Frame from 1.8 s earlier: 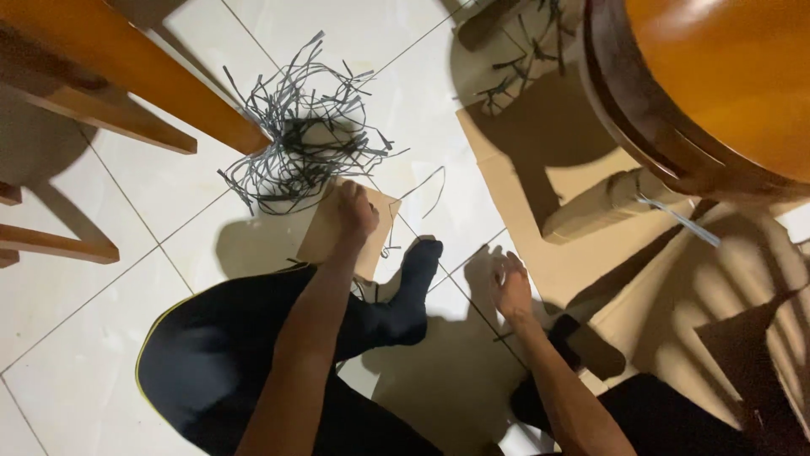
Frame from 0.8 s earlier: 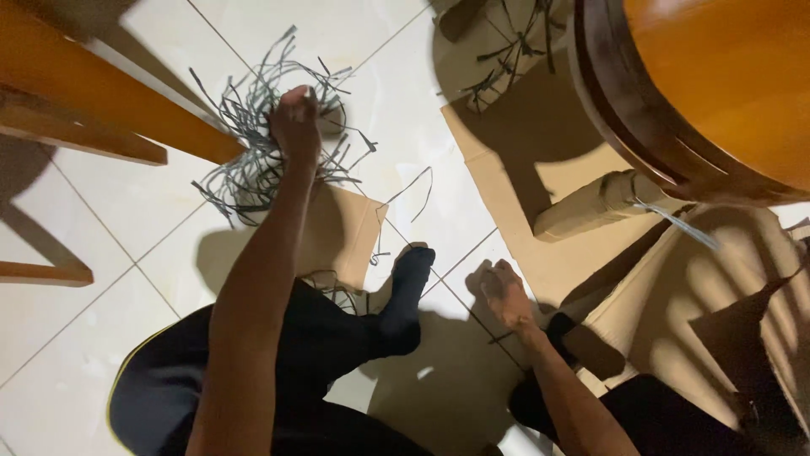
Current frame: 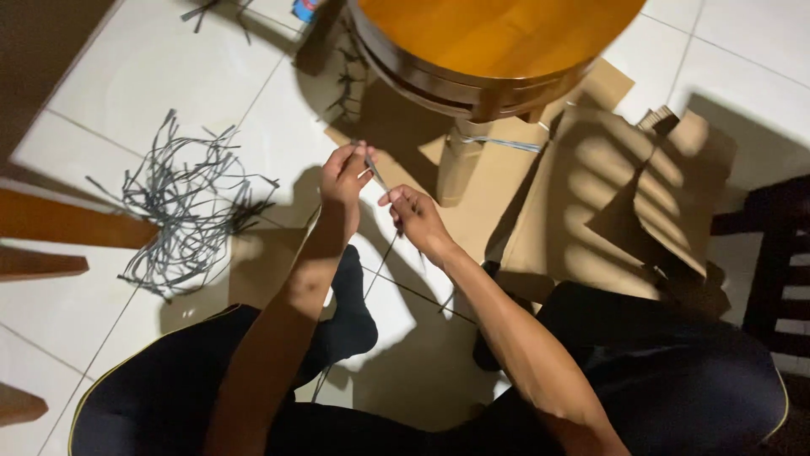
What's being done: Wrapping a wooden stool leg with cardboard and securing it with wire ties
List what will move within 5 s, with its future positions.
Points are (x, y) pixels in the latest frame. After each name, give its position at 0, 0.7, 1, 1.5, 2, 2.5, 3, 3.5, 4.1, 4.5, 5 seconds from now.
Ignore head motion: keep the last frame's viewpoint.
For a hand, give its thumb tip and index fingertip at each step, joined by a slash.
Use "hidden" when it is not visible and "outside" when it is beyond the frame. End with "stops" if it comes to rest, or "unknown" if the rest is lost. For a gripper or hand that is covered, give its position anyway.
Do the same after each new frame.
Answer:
grey tie strip: (386, 190) (472, 195) (456, 191) (433, 189) (426, 191) (442, 188) (454, 179) (444, 190) (436, 192) (428, 191) (435, 187)
left hand: (360, 150)/(359, 145) (451, 188)/(420, 171) (433, 195)/(413, 176) (425, 202)/(422, 176) (414, 185)/(411, 184) (424, 185)/(421, 189) (424, 193)/(420, 202) (442, 206)/(439, 214) (443, 197)/(437, 209) (424, 191)/(428, 194) (418, 193)/(431, 179)
right hand: (396, 195)/(385, 200) (484, 185)/(487, 173) (443, 190)/(451, 158) (434, 191)/(444, 167) (434, 191)/(437, 171) (458, 185)/(459, 174) (458, 194)/(450, 178) (446, 188)/(444, 183) (440, 200)/(429, 185) (441, 198)/(430, 183) (451, 192)/(446, 188)

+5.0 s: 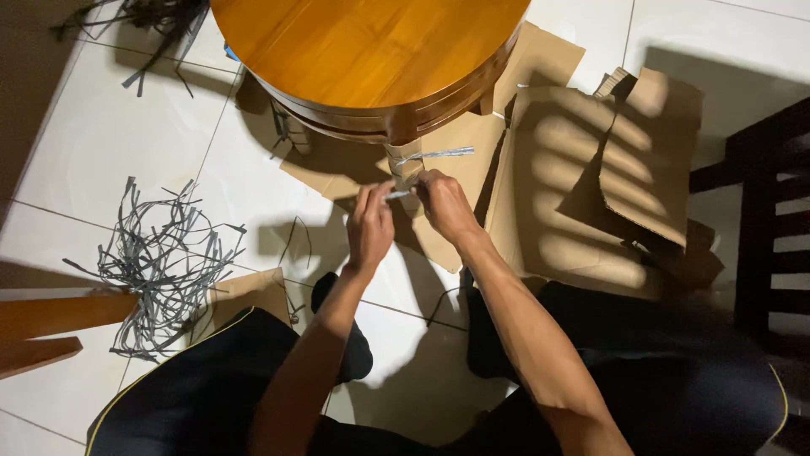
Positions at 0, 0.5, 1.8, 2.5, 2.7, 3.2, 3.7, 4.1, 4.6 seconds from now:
grey tie strip: (402, 193) (411, 195) (420, 174) (405, 182) (410, 181) (411, 179) (423, 186) (423, 190) (420, 179)
left hand: (385, 202)/(395, 186) (404, 194)/(403, 186) (391, 174)/(393, 176) (391, 182)/(393, 186) (402, 185)/(397, 183) (409, 183)/(407, 187) (419, 180)/(417, 183) (416, 178)/(414, 180) (414, 176)/(413, 176)
right hand: (421, 193)/(415, 190) (419, 195)/(416, 192) (441, 168)/(428, 170) (432, 144)/(423, 157) (432, 146)/(424, 157) (432, 145)/(425, 158) (432, 146)/(427, 159) (434, 164)/(430, 142) (426, 177)/(427, 185)

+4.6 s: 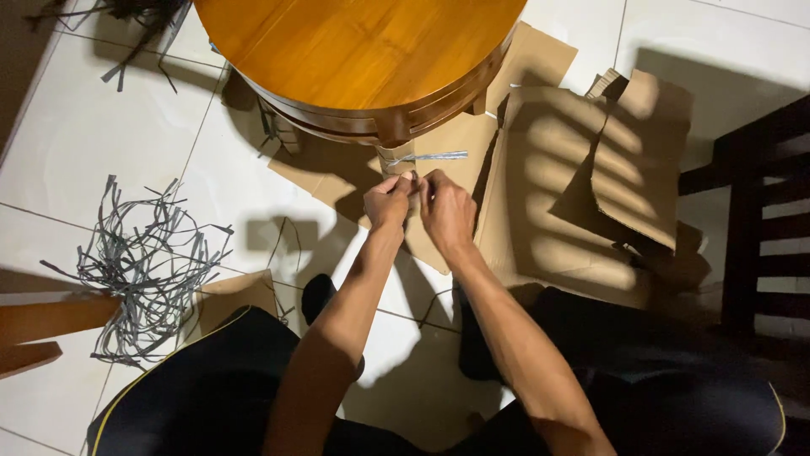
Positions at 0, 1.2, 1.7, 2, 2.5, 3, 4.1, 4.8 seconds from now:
grey tie strip: (415, 182) (418, 194) (418, 194) (414, 195) (413, 186) (419, 177) (431, 177) (431, 177)
left hand: (409, 178)/(407, 179) (423, 184)/(413, 181) (419, 187)/(417, 181) (415, 187)/(409, 180) (406, 185)/(410, 184) (414, 191)/(410, 183) (382, 247)/(373, 242) (335, 282)/(325, 276)
right hand: (421, 181)/(422, 189) (426, 181)/(424, 182) (422, 178)/(418, 181) (417, 184)/(409, 180) (418, 185)/(412, 179) (419, 181)/(416, 187) (421, 261)/(424, 255) (387, 296)/(388, 291)

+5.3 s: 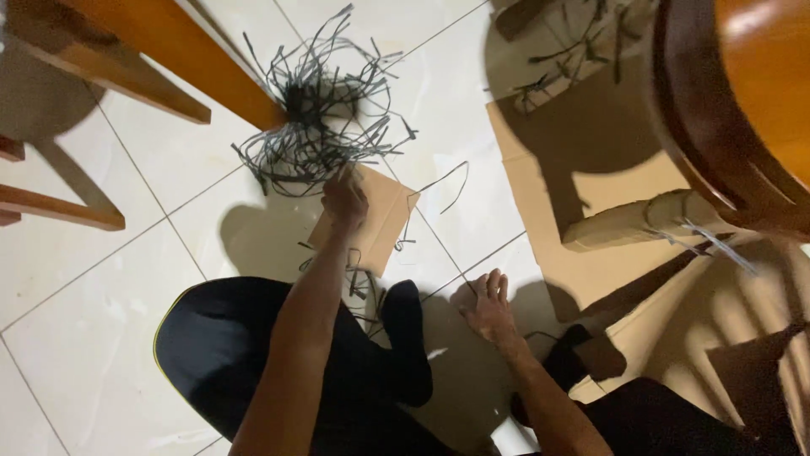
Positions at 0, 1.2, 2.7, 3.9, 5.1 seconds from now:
grey tie strip: hidden (523, 240) (606, 287) (608, 286) (543, 267)
left hand: (362, 190)/(354, 178) (513, 246)/(514, 234) (526, 294)/(528, 291) (517, 297)/(518, 294) (473, 270)/(468, 269)
right hand: (467, 314)/(486, 278) (530, 237)/(516, 233) (644, 286)/(629, 277) (644, 285)/(631, 278) outside/(806, 327)

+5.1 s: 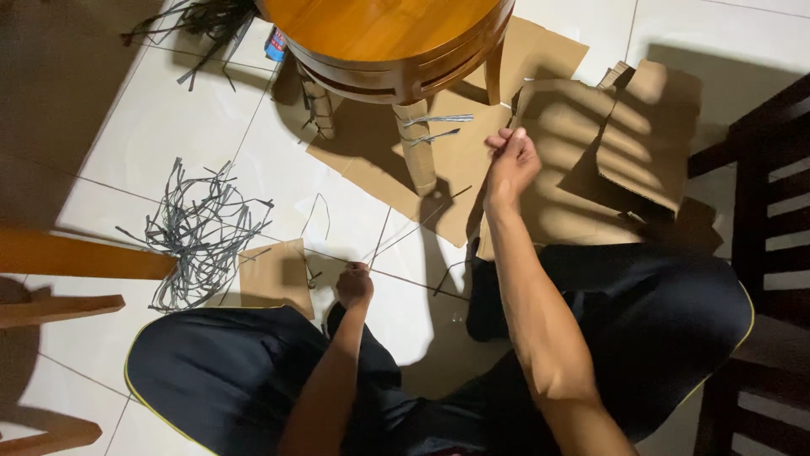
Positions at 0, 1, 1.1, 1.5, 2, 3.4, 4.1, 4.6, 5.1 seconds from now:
grey tie strip: (411, 229) (465, 194) (452, 191) (425, 177) (414, 174) (418, 183) (413, 188) (424, 173) (423, 182)
left hand: (364, 268)/(364, 270) (415, 177)/(390, 156) (420, 172)/(395, 153) (418, 179)/(400, 162) (409, 170)/(394, 164) (405, 182)/(408, 185) (406, 186)/(406, 186) (418, 161)/(427, 164) (416, 174)/(416, 174)
right hand: (516, 133)/(498, 132) (477, 185)/(473, 185) (465, 173)/(460, 173) (426, 174)/(431, 160) (408, 169)/(423, 169) (419, 184)/(414, 185) (423, 181)/(416, 186) (424, 177)/(421, 182) (432, 178)/(430, 181)

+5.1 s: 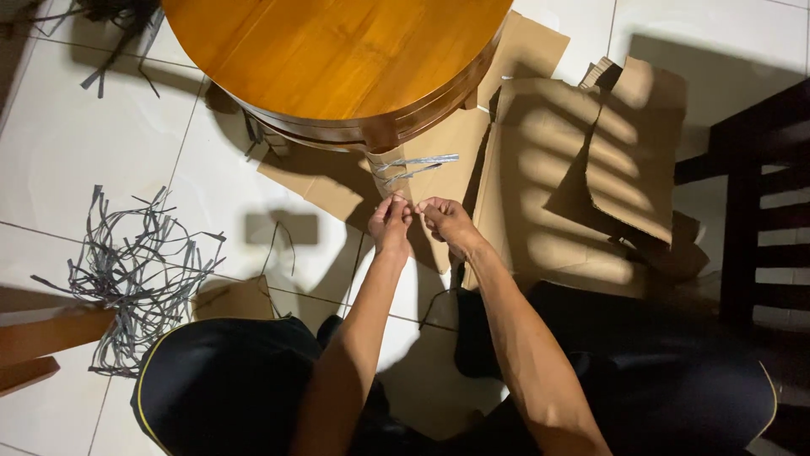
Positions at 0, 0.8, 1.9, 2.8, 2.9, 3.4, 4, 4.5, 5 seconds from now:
left hand: (400, 194)/(399, 193) (411, 200)/(407, 206) (410, 206)/(408, 210) (407, 203)/(410, 203) (405, 203)/(408, 205) (403, 208)/(403, 203) (399, 212)/(398, 213) (397, 206)/(391, 207) (409, 201)/(407, 206)
right hand: (420, 206)/(418, 211) (427, 196)/(421, 202) (422, 196)/(420, 203) (408, 201)/(412, 203) (402, 202)/(410, 202) (415, 196)/(412, 198) (431, 161)/(429, 167) (415, 164)/(416, 165) (415, 163)/(418, 166)

